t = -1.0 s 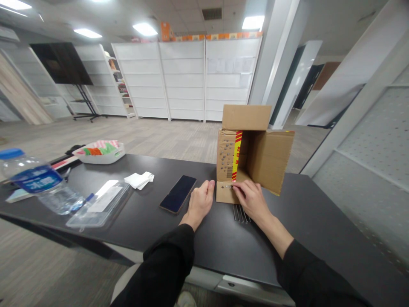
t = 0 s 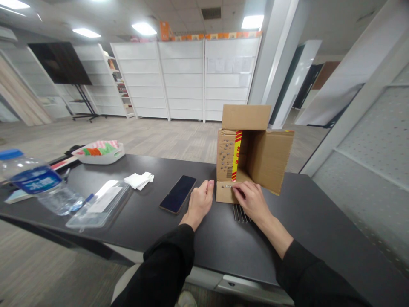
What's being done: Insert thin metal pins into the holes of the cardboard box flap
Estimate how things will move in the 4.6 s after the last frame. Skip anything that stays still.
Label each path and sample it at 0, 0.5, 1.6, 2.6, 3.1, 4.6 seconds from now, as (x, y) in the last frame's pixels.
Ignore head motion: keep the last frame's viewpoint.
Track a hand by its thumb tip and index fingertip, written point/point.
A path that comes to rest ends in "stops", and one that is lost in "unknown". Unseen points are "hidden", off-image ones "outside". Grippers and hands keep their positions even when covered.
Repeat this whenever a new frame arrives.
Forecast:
thin metal pin: (235, 214) (235, 214) hidden (235, 194) (230, 198) (234, 193)
right hand: (236, 190)/(233, 191) (240, 208)/(233, 207) (235, 210)/(230, 212) (237, 194)/(233, 192) (232, 200)/(227, 197) (233, 196)/(231, 195)

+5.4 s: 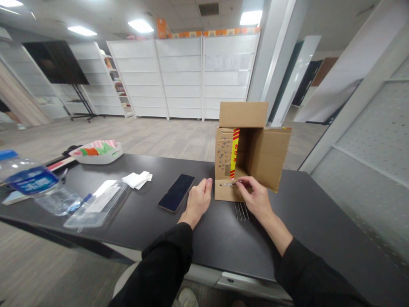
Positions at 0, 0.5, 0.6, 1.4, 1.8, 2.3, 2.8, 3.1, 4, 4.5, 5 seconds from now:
thin metal pin: (237, 211) (237, 211) (237, 211) (237, 211) (237, 211) (237, 211) (237, 211) (237, 211) (234, 197) (232, 190) (235, 183)
right hand: (239, 183)/(237, 182) (237, 185)/(234, 184) (236, 184)/(234, 184) (236, 184)/(233, 184) (235, 185)/(232, 186) (235, 186)/(232, 187) (236, 186)/(234, 187) (240, 198)/(234, 195) (233, 211)/(229, 214) (234, 193)/(234, 194) (241, 183)/(241, 181)

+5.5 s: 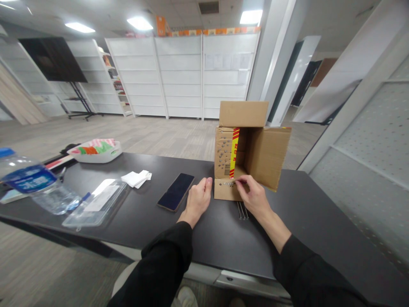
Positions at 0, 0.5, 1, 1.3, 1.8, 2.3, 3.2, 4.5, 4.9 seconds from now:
thin metal pin: (240, 211) (240, 211) (240, 211) (240, 211) (240, 211) (240, 211) hidden (233, 197) (238, 183)
right hand: (238, 183)/(236, 182) (237, 184)/(234, 184) (236, 184)/(235, 185) (236, 185)/(235, 187) (237, 186)/(236, 186) (245, 204)/(238, 203) (241, 209)/(235, 208) (235, 199)/(235, 201) (242, 186)/(242, 181)

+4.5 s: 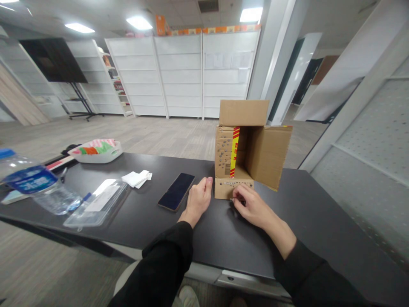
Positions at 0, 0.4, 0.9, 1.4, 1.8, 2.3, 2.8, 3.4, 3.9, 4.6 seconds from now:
thin metal pin: (233, 197) (239, 183) (238, 181) (236, 181) (235, 181) (234, 181) (234, 182) (235, 183) (235, 182) hidden
right hand: (236, 199)/(235, 200) (243, 186)/(242, 180) (243, 182)/(241, 180) (241, 182)/(237, 181) (240, 183)/(235, 181) (238, 184)/(234, 182) (237, 185)/(234, 183) (238, 185)/(236, 185) (238, 185)/(236, 186) (247, 199)/(241, 201)

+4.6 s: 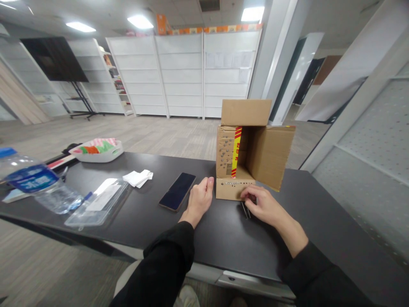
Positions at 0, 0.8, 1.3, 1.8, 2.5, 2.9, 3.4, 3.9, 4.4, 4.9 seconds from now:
thin metal pin: (245, 210) (244, 210) (242, 211) (243, 200) (243, 184) stops
left hand: (212, 180)/(210, 191) (212, 179)/(211, 191) (212, 180)/(211, 191) (212, 179)/(211, 191) (212, 180)/(209, 191) (211, 180)/(209, 191) (210, 180)/(208, 191) (209, 180)/(207, 190) (207, 181)/(206, 190) (206, 186)/(210, 192)
right hand: (248, 199)/(243, 201) (251, 212)/(243, 212) (249, 213)/(242, 214) (246, 211)/(241, 213) (248, 186)/(250, 182) (248, 183)/(248, 180) (246, 183)/(244, 182) (243, 184)/(241, 185) stops

